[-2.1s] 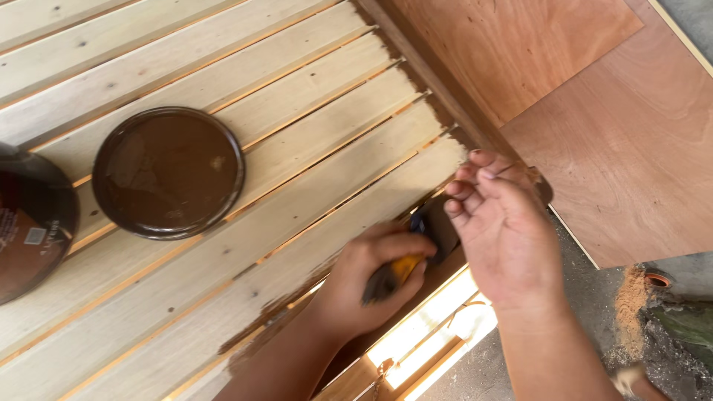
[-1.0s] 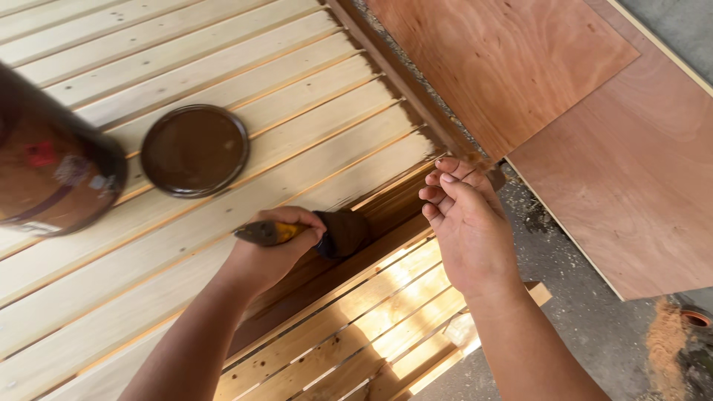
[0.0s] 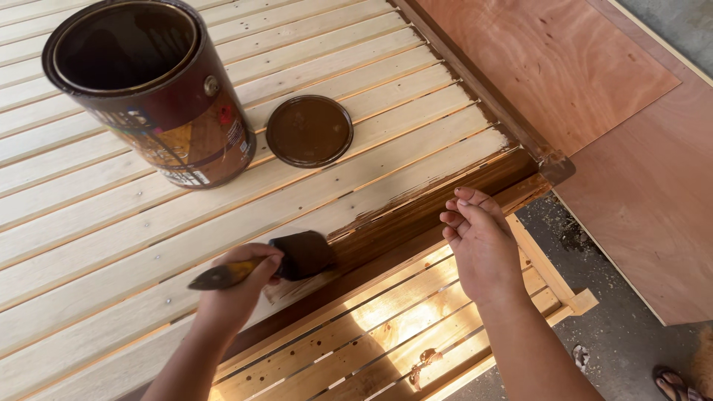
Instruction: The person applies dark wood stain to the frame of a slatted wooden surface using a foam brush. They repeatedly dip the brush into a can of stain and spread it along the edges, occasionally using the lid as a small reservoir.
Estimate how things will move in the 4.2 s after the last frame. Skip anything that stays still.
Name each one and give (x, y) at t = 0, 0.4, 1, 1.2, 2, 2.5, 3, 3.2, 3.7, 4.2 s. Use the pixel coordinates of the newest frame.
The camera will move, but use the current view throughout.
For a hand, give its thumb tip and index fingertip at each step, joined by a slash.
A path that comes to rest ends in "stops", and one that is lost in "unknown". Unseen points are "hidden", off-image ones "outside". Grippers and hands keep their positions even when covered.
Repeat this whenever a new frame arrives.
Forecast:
stain-covered paintbrush with yellow and black handle: (267, 264) (376, 201) (496, 148) (479, 158) (195, 294) (210, 291) (223, 311) (228, 314) (350, 235) (473, 177)
left hand: (275, 260)/(280, 257) (386, 196)/(387, 197) (501, 140)/(499, 141) (485, 159)/(484, 157) (213, 292)/(212, 276) (196, 296)/(208, 283) (186, 340)/(195, 312) (211, 338)/(217, 303) (339, 250)/(333, 247) (465, 186)/(452, 191)
right hand: (463, 205)/(460, 194) (500, 206)/(496, 196) (533, 213)/(525, 201) (526, 207)/(520, 196) (395, 234)/(389, 221) (400, 231)/(397, 217) (410, 219)/(405, 208) (414, 219)/(410, 208) (446, 224)/(442, 211) (510, 224)/(506, 215)

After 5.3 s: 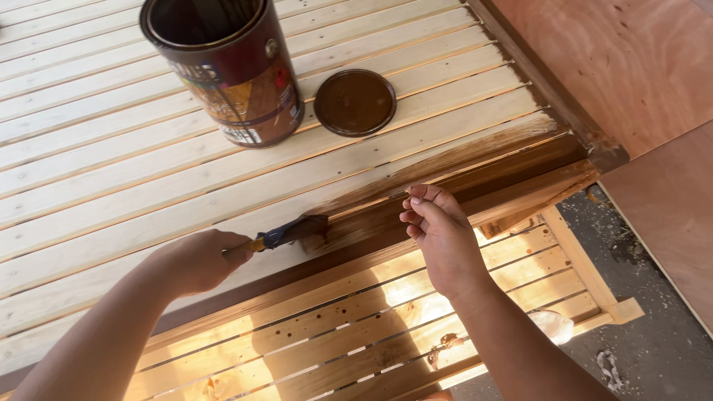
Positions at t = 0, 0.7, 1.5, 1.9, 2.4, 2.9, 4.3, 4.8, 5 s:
stain-covered paintbrush with yellow and black handle: (265, 242) (240, 261) (374, 203) (367, 199) (206, 260) (340, 210) (296, 243) (306, 239) (305, 242)
left hand: (250, 253)/(252, 250) (232, 273)/(242, 258) (352, 227)/(361, 207) (380, 190)/(368, 195) (220, 249)/(233, 254) (354, 206)/(352, 214) (301, 248)/(302, 251) (323, 231)/(322, 235) (317, 237)/(314, 242)
right hand: (417, 203)/(413, 194) (442, 217)/(440, 206) (475, 240)/(484, 231) (468, 262)/(484, 253) (425, 234)/(447, 228) (465, 208)/(475, 203) (479, 195)/(480, 189) (477, 188)/(477, 185) (472, 189)/(472, 186)

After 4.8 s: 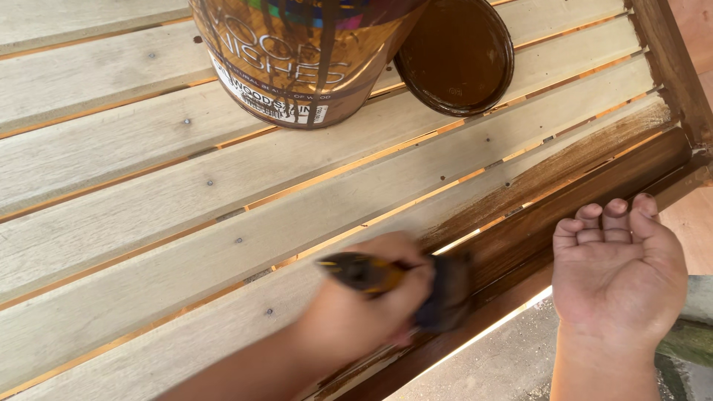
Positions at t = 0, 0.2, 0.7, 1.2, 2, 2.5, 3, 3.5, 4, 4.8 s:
stain-covered paintbrush with yellow and black handle: (401, 284) (391, 284) (359, 304) (250, 272) (436, 72) (346, 123) (117, 325) (221, 293) (191, 304) outside
left hand: (432, 275)/(428, 279) (413, 278)/(406, 284) (390, 298)/(377, 314) (282, 270)/(282, 235) (426, 79)/(431, 65) (328, 109)/(332, 105) (107, 285)/(144, 285) (242, 274)/(223, 282) (210, 299)/(195, 308) outside
right hand: (644, 217)/(639, 211) (631, 215)/(627, 209) (614, 207)/(618, 201) (553, 164)/(552, 152) (498, 116)/(442, 120) (559, 130)/(510, 125) (564, 157)/(527, 144) (536, 293)/(503, 257) (465, 275)/(436, 247) outside/(97, 359)

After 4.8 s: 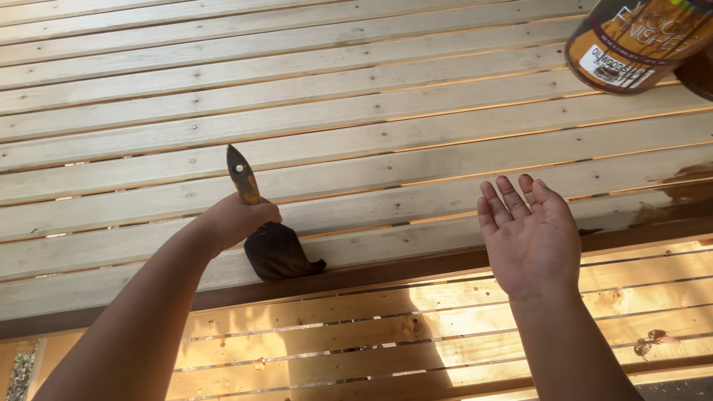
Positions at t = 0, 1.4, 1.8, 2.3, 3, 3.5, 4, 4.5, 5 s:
stain-covered paintbrush with yellow and black handle: (262, 217) (657, 168) (534, 206) (679, 165) (564, 195) outside outside (615, 221) (711, 203)
left hand: (276, 214)/(276, 221) (667, 170)/(638, 183) (551, 211)/(531, 222) outside/(680, 184) (600, 205)/(582, 215) outside outside (652, 223)/(634, 230) outside
right hand: (541, 183)/(522, 177) outside outside outside outside outside outside outside outside

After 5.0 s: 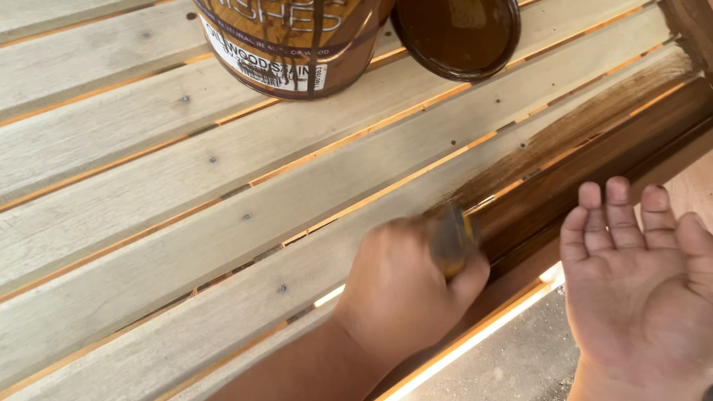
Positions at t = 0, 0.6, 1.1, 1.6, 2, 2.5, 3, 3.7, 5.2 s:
stain-covered paintbrush with yellow and black handle: (453, 251) (450, 278) (455, 204) (462, 228) (445, 240) (396, 238) (304, 224) (322, 200) (455, 201)
left hand: (479, 261)/(460, 268) (482, 259)/(465, 265) (480, 215)/(464, 228) (496, 233)/(457, 250) (470, 245)/(441, 259) (416, 234)/(397, 251) (331, 209)/(321, 245) (359, 181)/(358, 219) (496, 208)/(493, 220)
right hand: (697, 220)/(655, 200) outside/(688, 208) outside/(700, 212) outside/(697, 224) (712, 246)/(670, 218) (669, 237)/(636, 218) (695, 333)/(647, 286) (652, 118)/(611, 110) (694, 65)/(653, 67)

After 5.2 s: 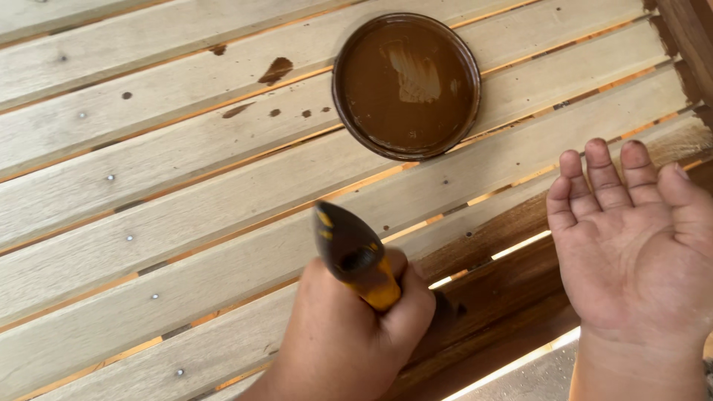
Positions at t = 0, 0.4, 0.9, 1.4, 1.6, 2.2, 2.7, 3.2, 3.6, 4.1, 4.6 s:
stain-covered paintbrush with yellow and black handle: (381, 287) (442, 286) (476, 269) (524, 256) (479, 273) (148, 385) (251, 332) (241, 298) (253, 318) (134, 320) (296, 258)
left hand: (424, 302)/(418, 314) (470, 303)/(462, 308) (498, 284)/(481, 298) (540, 277)/(506, 290) (500, 295)/(478, 300) (184, 374)/(178, 393) (268, 324)/(264, 328) (276, 303)/(274, 314) (274, 312)/(265, 323) (159, 312)/(163, 318) (309, 242)/(309, 266)
right hand: (675, 166)/(632, 155) outside/(682, 161) outside/(699, 171) outside/(708, 182) outside/(699, 187) (543, 269)/(512, 236) (583, 347)/(550, 298) (541, 319)/(514, 279) (435, 274)/(417, 237) (405, 274)/(391, 243) (468, 267)/(452, 237)

